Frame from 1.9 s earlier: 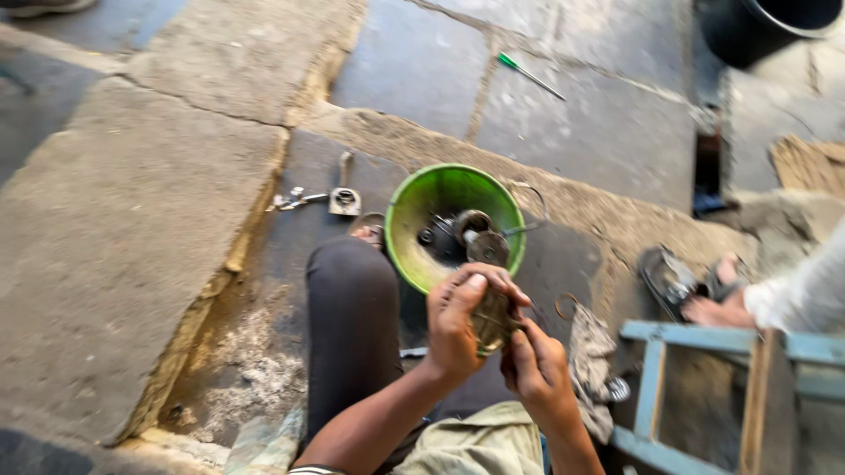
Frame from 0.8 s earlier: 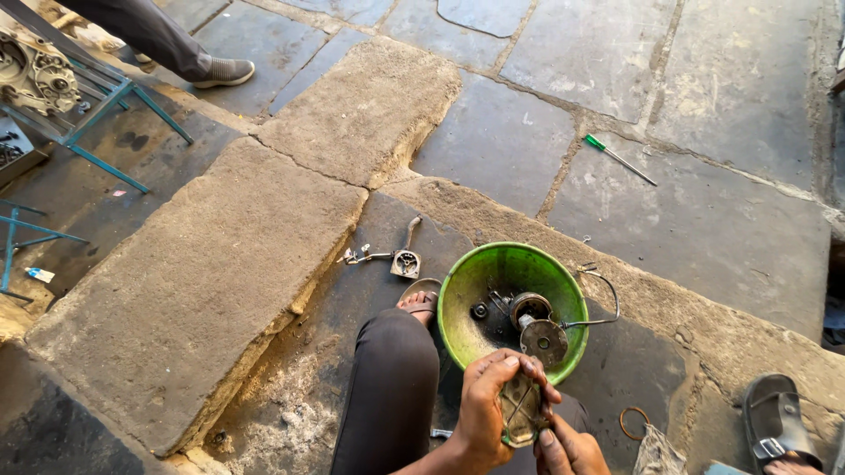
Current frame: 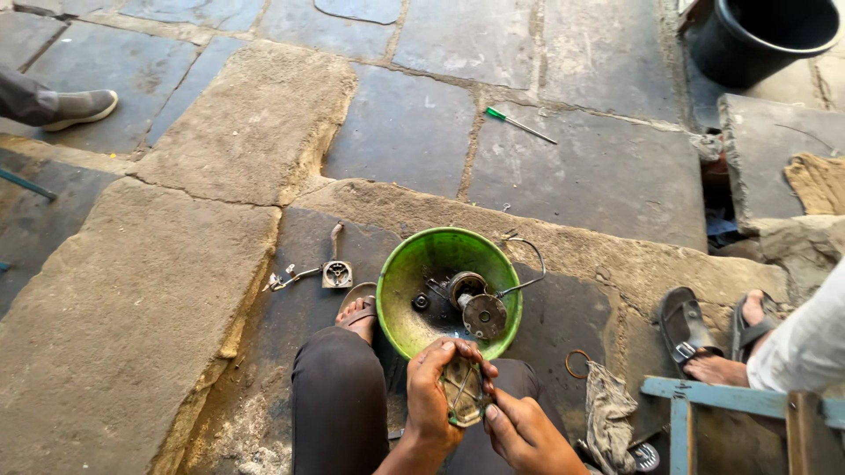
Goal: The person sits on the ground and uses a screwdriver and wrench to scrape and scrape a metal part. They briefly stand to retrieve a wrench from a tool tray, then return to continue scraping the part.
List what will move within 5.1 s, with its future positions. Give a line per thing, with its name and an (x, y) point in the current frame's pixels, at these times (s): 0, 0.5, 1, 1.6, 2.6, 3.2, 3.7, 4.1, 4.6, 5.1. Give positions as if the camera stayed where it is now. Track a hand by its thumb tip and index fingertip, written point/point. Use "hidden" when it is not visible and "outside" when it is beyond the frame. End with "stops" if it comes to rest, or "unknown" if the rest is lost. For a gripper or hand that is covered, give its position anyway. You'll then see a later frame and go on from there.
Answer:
round metal cover with cross ribs: (462, 388) (441, 389) (375, 414) (383, 405) (400, 408) (405, 399) (400, 413) (396, 425) (398, 435) (401, 442)
small thin metal scraping tool: (487, 387) (450, 432) (431, 433) (421, 427) (433, 429) (431, 419) (451, 423) (440, 431) (442, 429) (443, 420)
left hand: (448, 345)/(464, 354) (413, 348)/(435, 355) (345, 362)/(368, 373) (356, 359)/(372, 368) (379, 365)/(391, 370) (380, 360)/(395, 360) (378, 369)/(396, 373) (381, 382)/(402, 388) (378, 396)/(399, 398) (378, 415)/(401, 410)
right hand: (486, 412)/(480, 419) (448, 451)/(452, 474) (433, 443)/(433, 460) (423, 437)/(425, 432) (440, 437)/(452, 428) (444, 425)/(451, 420) (455, 430)/(454, 447) (443, 436)/(449, 462) (447, 437)/(450, 472) (453, 429)/(452, 464)

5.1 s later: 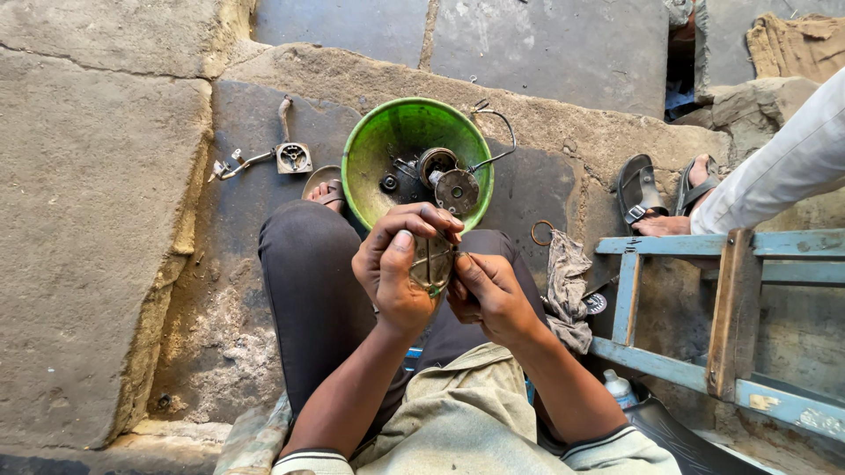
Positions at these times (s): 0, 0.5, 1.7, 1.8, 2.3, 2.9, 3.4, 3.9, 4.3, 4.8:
round metal cover with cross ribs: (430, 261) (427, 257) (424, 254) (388, 264) (343, 227) outside hidden hidden hidden hidden
small thin metal scraping tool: (457, 255) (486, 258) (485, 250) (462, 253) hidden hidden hidden hidden hidden hidden
left hand: (402, 237)/(427, 230) (387, 221)/(422, 217) (356, 222)/(432, 212) (316, 233)/(396, 224) (260, 183)/(344, 158) outside unknown
right hand: (470, 261)/(468, 295) (484, 260)/(480, 260) (492, 256)/(483, 246) (456, 252)/(452, 244) (357, 252)/(370, 244) outside unknown

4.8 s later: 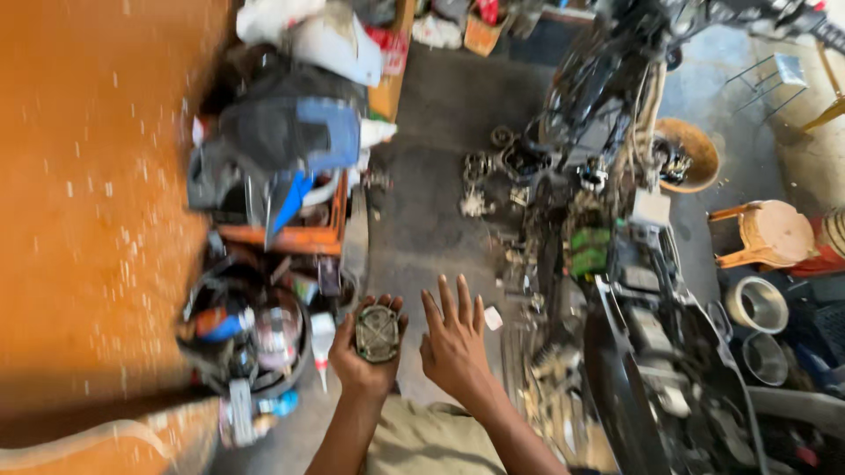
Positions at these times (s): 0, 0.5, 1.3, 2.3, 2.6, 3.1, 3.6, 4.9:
round metal cover with cross ribs: (378, 332) (416, 139) outside outside outside outside outside (469, 137)
open-ended steel wrench: hidden hidden hidden outside outside outside outside (418, 82)
left hand: (344, 314)/(368, 298) (396, 122)/(418, 118) outside outside outside outside outside (500, 157)/(475, 164)
right hand: (429, 339)/(428, 293) (459, 114)/(474, 82) outside outside outside outside outside (409, 84)/(402, 99)

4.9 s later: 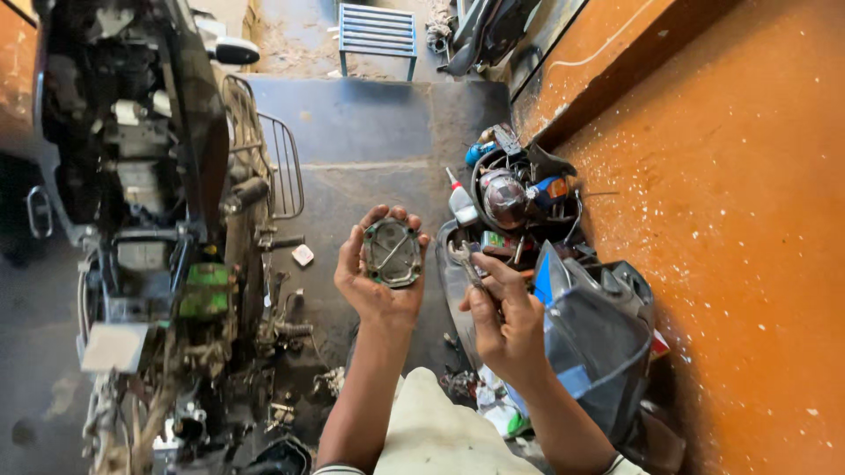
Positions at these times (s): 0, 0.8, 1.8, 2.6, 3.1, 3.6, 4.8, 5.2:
round metal cover with cross ribs: (392, 252) outside outside outside outside stops
open-ended steel wrench: (469, 265) outside outside outside outside outside outside outside
left hand: (352, 231)/(381, 210) outside outside outside outside outside stops
right hand: (476, 293)/(479, 261) outside outside outside outside outside outside outside

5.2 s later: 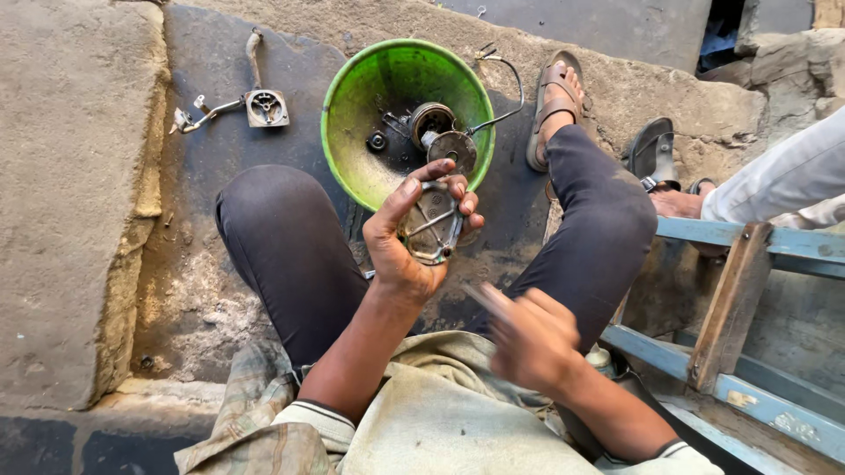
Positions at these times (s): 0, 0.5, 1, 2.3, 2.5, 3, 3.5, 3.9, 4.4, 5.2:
open-ended steel wrench: (481, 298) (539, 332) (515, 314) (484, 278) (464, 277) (472, 276) (552, 365) (494, 280) (482, 268) (475, 270)
right hand: (490, 307)/(484, 282) (518, 316)/(511, 296) (500, 323)/(498, 312) (495, 309)/(492, 292) (494, 308)/(488, 285) (500, 319)/(509, 302) (520, 322)/(522, 309) (507, 299)/(509, 290) (496, 299)/(503, 295) (499, 299)/(498, 294)

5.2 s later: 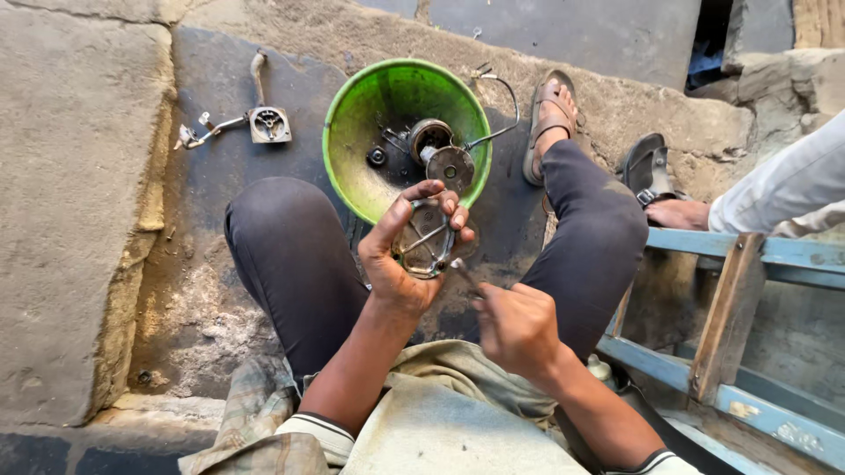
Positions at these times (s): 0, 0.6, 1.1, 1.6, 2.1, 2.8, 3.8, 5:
round metal cover with cross ribs: (424, 239) (421, 240) (425, 242) (426, 243) (425, 243) (429, 246) (378, 227) (300, 259)
open-ended steel wrench: (469, 277) (491, 291) (474, 288) (463, 287) (463, 289) (555, 353) (429, 248) (359, 272)
left hand: (397, 205)/(434, 186) (398, 203)/(435, 184) (400, 210)/(438, 193) (398, 208)/(436, 189) (399, 203)/(438, 188) (401, 214)/(441, 199) (325, 195)/(374, 174) (243, 243)/(279, 213)
right hand: (493, 306)/(492, 301) (501, 312)/(504, 307) (500, 317)/(494, 306) (505, 312)/(502, 306) (504, 311)/(503, 305) (512, 318)/(510, 309) (428, 251)/(425, 249) (312, 215)/(329, 219)

